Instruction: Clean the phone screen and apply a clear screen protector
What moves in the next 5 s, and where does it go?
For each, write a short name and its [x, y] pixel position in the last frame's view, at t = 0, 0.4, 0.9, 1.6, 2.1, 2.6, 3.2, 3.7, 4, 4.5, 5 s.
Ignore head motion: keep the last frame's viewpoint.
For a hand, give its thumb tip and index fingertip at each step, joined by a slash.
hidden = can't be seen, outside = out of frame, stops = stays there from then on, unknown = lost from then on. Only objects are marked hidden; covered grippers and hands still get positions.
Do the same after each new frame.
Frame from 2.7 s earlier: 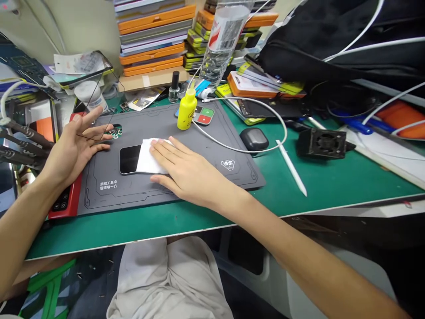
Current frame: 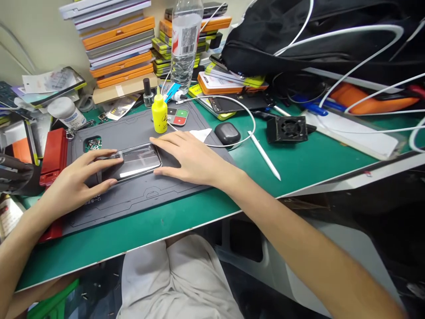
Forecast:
left hand: [116, 182]/[123, 162] [118, 183]/[126, 163] [117, 182]/[126, 163] [115, 184]/[127, 163] [116, 185]/[127, 164] [117, 185]/[128, 165] [116, 186]/[128, 166] [117, 186]/[128, 166] [117, 186]/[128, 166] [119, 187]/[118, 154] [119, 187]/[119, 156]
right hand: [152, 170]/[145, 143] [151, 169]/[145, 143] [152, 167]/[145, 147] [152, 167]/[145, 147] [153, 169]/[146, 147] [163, 167]/[146, 149] [156, 167]/[146, 148] stops

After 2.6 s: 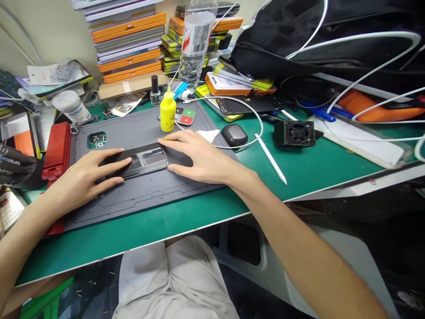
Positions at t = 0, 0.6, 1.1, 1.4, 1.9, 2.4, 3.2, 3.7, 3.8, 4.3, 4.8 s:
left hand: [120, 182]/[132, 162] [120, 182]/[132, 163] [121, 183]/[132, 163] [121, 183]/[132, 163] [124, 183]/[122, 151] [124, 183]/[123, 152] [123, 180]/[118, 141] [123, 180]/[115, 139] [122, 180]/[116, 139] [119, 180]/[115, 144] [120, 179]/[117, 145]
right hand: [168, 165]/[151, 146] [161, 165]/[151, 146] stops

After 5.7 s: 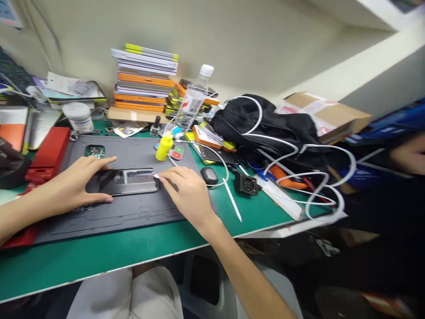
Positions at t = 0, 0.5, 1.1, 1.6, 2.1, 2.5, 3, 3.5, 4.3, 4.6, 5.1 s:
white cleaning wipe: [157, 175] [151, 179] [150, 178] [149, 178] [149, 175] [147, 173] [140, 171] [136, 171] [137, 171] [120, 172] [134, 171]
left hand: [116, 194]/[117, 159] [114, 197]/[115, 156] [100, 165]/[106, 155] [101, 165]/[110, 157] [102, 167]/[110, 156] [104, 167]/[110, 158] [103, 167]/[110, 156] [102, 167]/[109, 157] [109, 166]/[115, 157] stops
right hand: [162, 175]/[157, 179] [154, 179]/[148, 185] [108, 180]/[106, 187] [152, 179]/[145, 183] [154, 177]/[146, 181] [151, 176]/[145, 180] [143, 175]/[138, 179] [140, 173]/[135, 178] [137, 173]/[133, 178] [123, 174]/[120, 178] [137, 173]/[133, 177]

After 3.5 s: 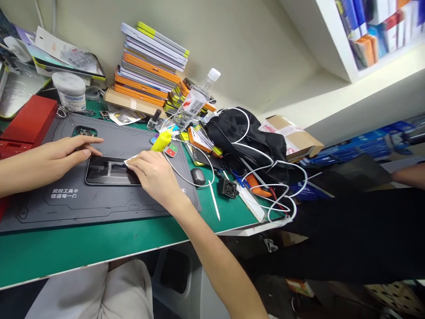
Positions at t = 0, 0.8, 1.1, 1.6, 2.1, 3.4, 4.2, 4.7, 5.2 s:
white cleaning wipe: [129, 161] [131, 161] [112, 160] [127, 161] [149, 177] [145, 176] [138, 176] [137, 177] [109, 175]
left hand: [93, 151]/[99, 142] [101, 151]/[106, 143] [101, 151]/[105, 142] [99, 153]/[105, 143] [100, 154]/[106, 143] [95, 151]/[102, 143] [99, 153]/[105, 142] [101, 154]/[106, 142] [97, 153]/[104, 142]
right hand: [132, 164]/[126, 169] [129, 164]/[123, 168] [114, 162]/[110, 167] [130, 164]/[124, 168] [151, 181]/[140, 182] [145, 184]/[133, 184] [138, 184]/[127, 184] [135, 183]/[125, 185] [107, 185]/[98, 186]

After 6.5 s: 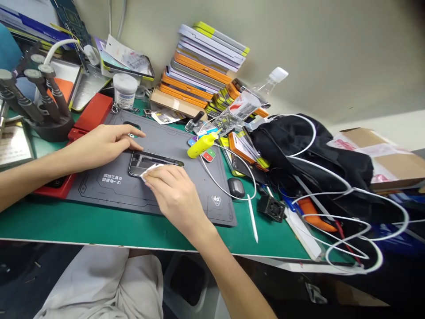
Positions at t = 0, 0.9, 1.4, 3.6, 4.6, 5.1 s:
white cleaning wipe: [150, 171] [180, 163] [187, 162] [183, 154] [198, 155] [178, 157]
clear screen protector: [156, 167] [158, 166] [156, 164] [157, 155] [154, 162] [153, 162]
black smartphone: [156, 167] [158, 167] [156, 164] [157, 156] [154, 162] [153, 162]
left hand: [133, 142]/[144, 137] [146, 164]/[145, 142] [144, 179]/[141, 148] [116, 149]/[132, 158] [139, 173]/[142, 146] [135, 172]/[144, 147]
right hand: [149, 181]/[136, 183] [183, 167]/[169, 161] [190, 170]/[181, 159] [175, 169]/[184, 143] [206, 152]/[192, 150] [184, 164]/[169, 159]

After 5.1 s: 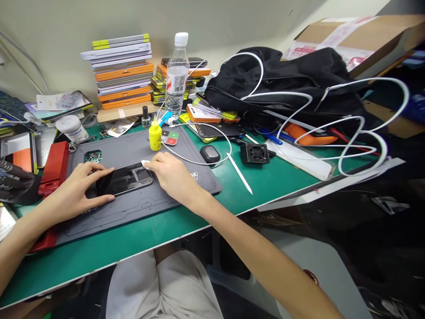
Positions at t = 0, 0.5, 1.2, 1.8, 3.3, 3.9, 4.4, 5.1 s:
white cleaning wipe: [146, 164] [148, 179] [119, 181] [146, 180] [161, 172] [155, 181] [139, 186] [157, 184]
clear screen protector: [124, 181] [124, 181] [115, 178] [124, 181] [124, 186] stops
black smartphone: [124, 181] [124, 181] [115, 179] [124, 181] [124, 186] stops
left hand: [112, 197]/[116, 171] [104, 200]/[112, 169] [101, 191]/[117, 179] [106, 195]/[116, 179] [83, 164]/[105, 161] [98, 169]/[108, 163] [99, 168]/[108, 164] [102, 169]/[108, 165]
right hand: [153, 166]/[140, 169] [155, 181]/[143, 185] [117, 183]/[119, 187] [146, 179]/[145, 185] [155, 167]/[157, 173] [154, 179]/[145, 176] [143, 199]/[130, 189] [158, 186]/[147, 185]

